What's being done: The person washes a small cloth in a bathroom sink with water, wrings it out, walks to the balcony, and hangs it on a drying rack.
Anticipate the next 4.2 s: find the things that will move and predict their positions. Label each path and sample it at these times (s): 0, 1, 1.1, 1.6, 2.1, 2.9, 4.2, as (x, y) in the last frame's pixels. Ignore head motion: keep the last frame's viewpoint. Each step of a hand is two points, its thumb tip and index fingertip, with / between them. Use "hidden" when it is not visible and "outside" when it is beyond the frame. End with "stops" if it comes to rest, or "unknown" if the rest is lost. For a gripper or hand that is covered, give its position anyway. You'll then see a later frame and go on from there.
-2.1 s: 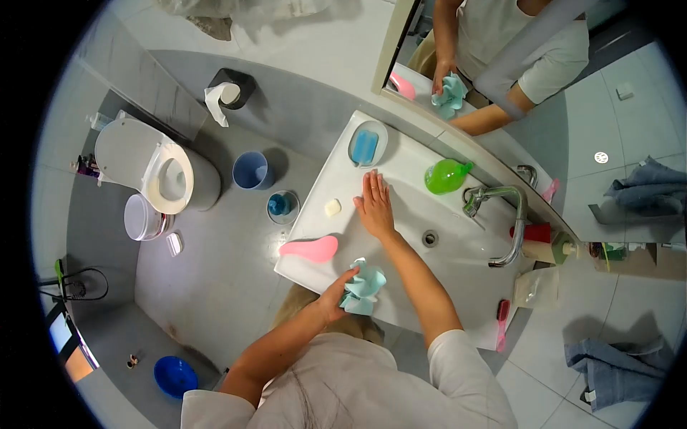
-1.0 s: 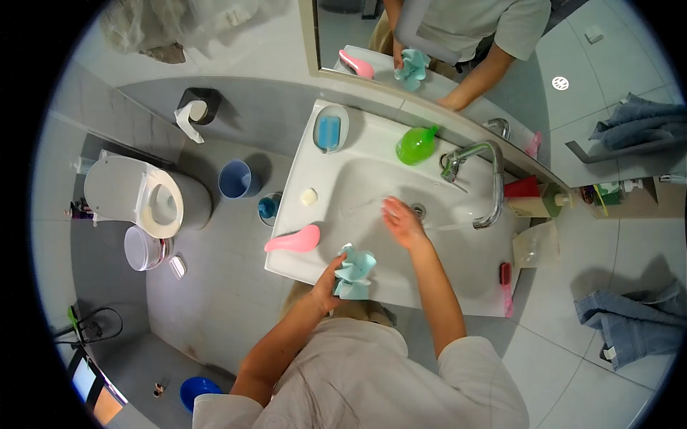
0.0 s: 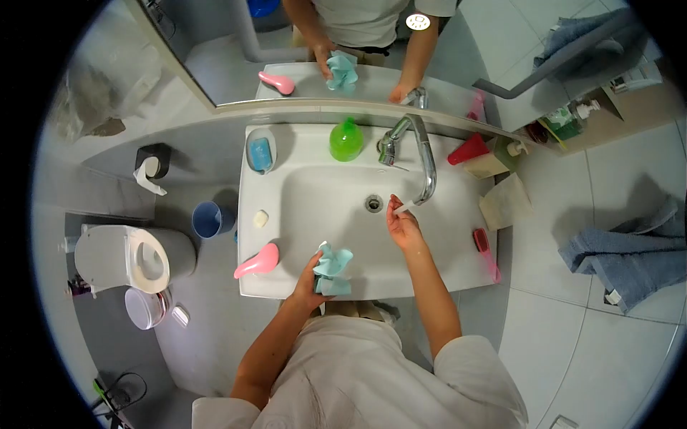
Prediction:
light blue cloth: (333, 269) (295, 269) (296, 269) (278, 260) (233, 238) (266, 249) (289, 266)
pink hairbrush with black bristles: (260, 261) (260, 261) (260, 261) (260, 261) (265, 260) (384, 206) (382, 203)
left hand: (319, 252)/(335, 257) (279, 251)/(298, 256) (281, 250)/(300, 256) (260, 244)/(280, 243) (211, 225)/(229, 219) (247, 233)/(264, 231) (273, 248)/(292, 249)
right hand: (400, 203)/(394, 198) (387, 191)/(385, 190) (401, 201)/(397, 199) (288, 212)/(288, 199) (277, 262)/(272, 242) (397, 201)/(381, 200) (393, 190)/(378, 189)

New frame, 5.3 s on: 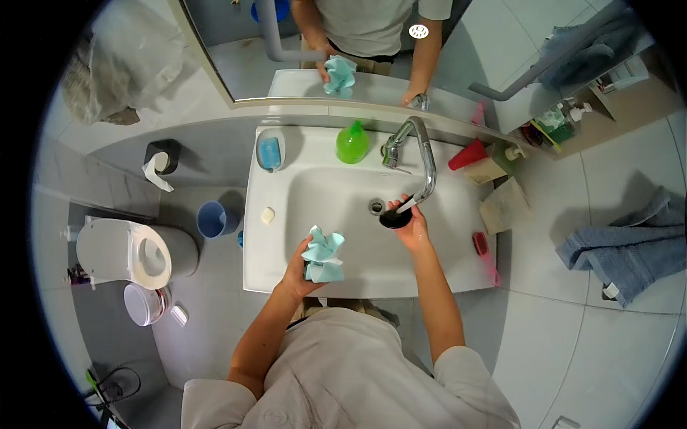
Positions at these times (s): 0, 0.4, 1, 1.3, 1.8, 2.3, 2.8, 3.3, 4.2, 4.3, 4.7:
light blue cloth: (323, 256) (332, 256) (357, 255) (346, 262) (323, 263) (253, 267) (241, 279) (306, 272) (355, 249) stops
pink hairbrush with black bristles: (396, 216) (396, 226) (442, 201) (430, 163) (420, 154) stops
left hand: (311, 236)/(326, 240) (321, 233)/(338, 239) (344, 236)/(361, 241) (330, 243)/(348, 246) (306, 247)/(323, 247) (235, 252)/(255, 250) (221, 262)/(241, 260) (291, 253)/(309, 256) (340, 229)/(358, 232) stops
right hand: (414, 200)/(405, 197) (396, 226)/(400, 225) (447, 196)/(444, 198) (431, 160)/(430, 165) (405, 193)/(403, 197) (301, 267)/(296, 254) (260, 268)/(260, 244) (386, 265)/(388, 256) (389, 192)/(383, 192) (402, 190)/(398, 192) (408, 257)/(402, 250)

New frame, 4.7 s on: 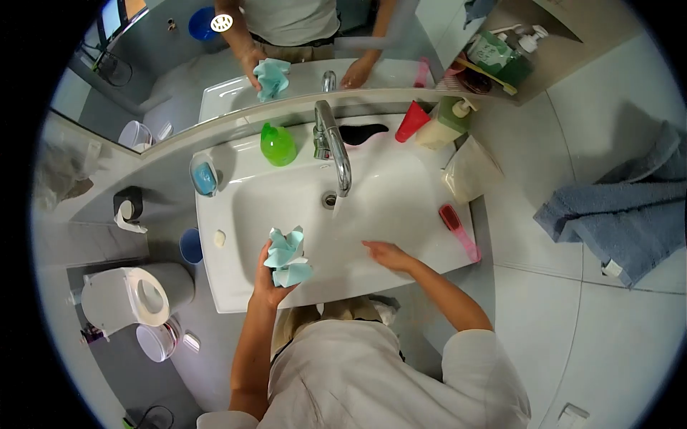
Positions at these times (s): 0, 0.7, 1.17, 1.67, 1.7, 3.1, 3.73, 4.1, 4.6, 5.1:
light blue cloth: (288, 256) (296, 263) (293, 267) (291, 266) (292, 267) (254, 275) (233, 281) (243, 278) (269, 267) (249, 286)
left hand: (269, 239)/(289, 239) (277, 248)/(295, 245) (273, 251)/(290, 248) (272, 251)/(290, 248) (273, 251)/(291, 248) (234, 265)/(252, 260) (214, 269)/(231, 262) (224, 265)/(238, 259) (248, 256)/(266, 254) (228, 275)/(247, 270)
right hand: (365, 250)/(360, 242) (378, 205)/(377, 182) (376, 204)/(383, 182) (362, 161)/(385, 148) (356, 169)/(376, 155) (332, 182)/(329, 183) (255, 179)/(275, 178) (262, 206)/(262, 203) (320, 193)/(314, 196) (258, 226)/(265, 203)

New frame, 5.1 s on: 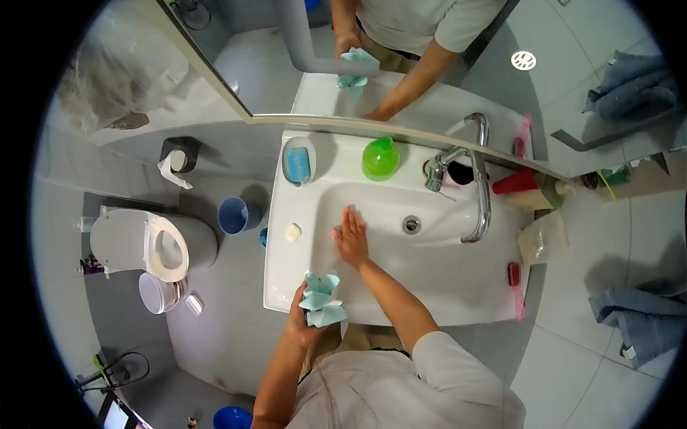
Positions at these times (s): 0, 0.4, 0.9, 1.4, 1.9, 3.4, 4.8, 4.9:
light blue cloth: (322, 299) (327, 291) (320, 297) (332, 296) (349, 301) (373, 298) (382, 293) (383, 293)
left hand: (302, 283)/(323, 282) (310, 271)/(330, 273) (303, 279)/(322, 278) (315, 277)/(334, 277) (335, 283)/(352, 282) (357, 279)/(377, 281) (369, 274)/(386, 276) (369, 273)/(386, 276)
right hand: (335, 232)/(348, 211) (427, 238)/(422, 237) (344, 198)/(344, 199) (382, 200)/(385, 196) (488, 207)/(487, 208) (473, 216)/(470, 216) (464, 200)/(450, 198) (470, 192)/(453, 190)

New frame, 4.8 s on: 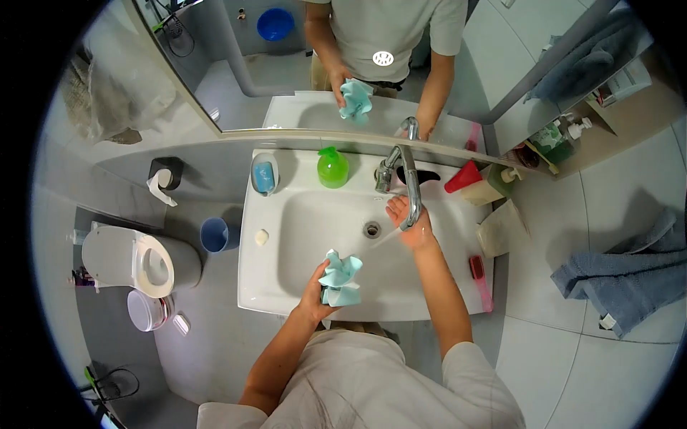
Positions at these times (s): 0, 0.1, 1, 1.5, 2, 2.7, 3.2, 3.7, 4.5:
light blue cloth: (341, 279) (343, 279) (350, 271) hidden hidden (376, 270) (363, 294) (327, 329) outside
left hand: (328, 260)/(345, 264) (328, 261)/(345, 264) (340, 251)/(355, 255) (350, 244)/(353, 260) (346, 217)/(341, 235) (339, 264)/(335, 251) (315, 283)/(313, 270) (291, 330)/(293, 314) outside
right hand: (411, 194)/(400, 194) (416, 187)/(403, 187) (341, 271)/(348, 262) (363, 253)/(359, 266) (352, 217)/(348, 234) (381, 251)/(372, 256) (359, 272)/(369, 276) (347, 320)/(340, 318) outside

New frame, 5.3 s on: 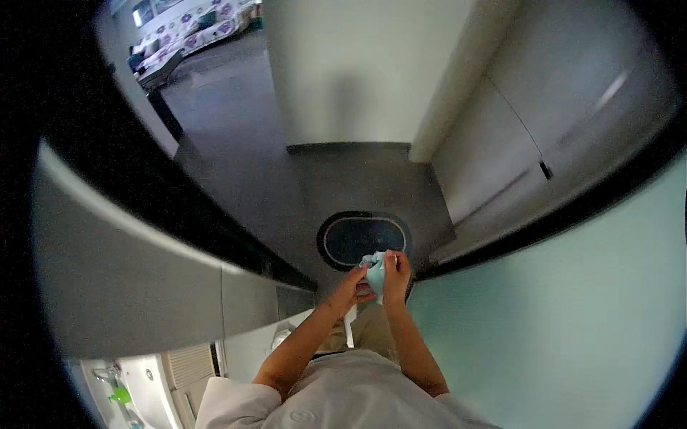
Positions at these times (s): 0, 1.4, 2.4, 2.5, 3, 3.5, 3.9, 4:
light blue cloth: (375, 273) (209, 80) (179, 45) (174, 45) (146, 55) (128, 65) (111, 78) (109, 80)
left hand: (362, 266)/(368, 269) (206, 85)/(208, 88) (173, 47)/(175, 50) (170, 47)/(171, 50) (143, 55)/(145, 58) (127, 65)/(126, 69) (110, 79)/(109, 81) (108, 81)/(107, 83)
right hand: (388, 255)/(384, 257) (206, 73)/(208, 75) (178, 42)/(179, 43) (173, 42)/(174, 44) (144, 52)/(144, 54) (130, 61)/(129, 63) (112, 75)/(112, 77) (109, 77)/(109, 79)

